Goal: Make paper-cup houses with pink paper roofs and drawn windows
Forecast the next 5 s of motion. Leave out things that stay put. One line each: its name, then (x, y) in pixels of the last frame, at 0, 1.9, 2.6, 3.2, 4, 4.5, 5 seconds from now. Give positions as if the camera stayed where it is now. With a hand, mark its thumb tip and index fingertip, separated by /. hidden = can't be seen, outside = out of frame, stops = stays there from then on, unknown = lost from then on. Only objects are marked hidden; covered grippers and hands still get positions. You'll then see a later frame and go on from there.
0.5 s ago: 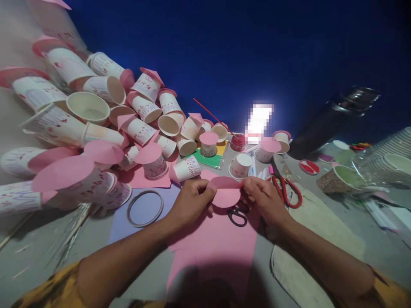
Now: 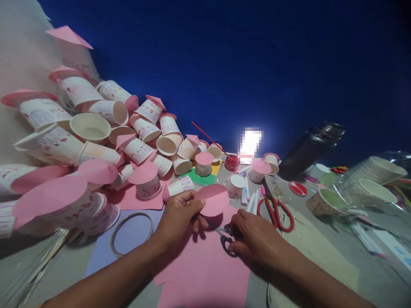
pink paper circle: (212, 200) (205, 194) (208, 198) (209, 198) (208, 200) (205, 197) (207, 203)
small black-handled scissors: (227, 237) (230, 233) (230, 233) (231, 234) (231, 234) (232, 227) (235, 222)
left hand: (208, 200)/(204, 204) (201, 193)/(196, 200) (206, 197)/(201, 201) (206, 199)/(205, 201) (207, 200)/(208, 207) (205, 196)/(204, 204) (210, 203)/(207, 197)
right hand: (234, 242)/(235, 236) (225, 258)/(231, 258) (221, 255)/(237, 259) (220, 255)/(240, 258) (225, 258)/(234, 260) (235, 239)/(238, 240) (243, 232)/(241, 227)

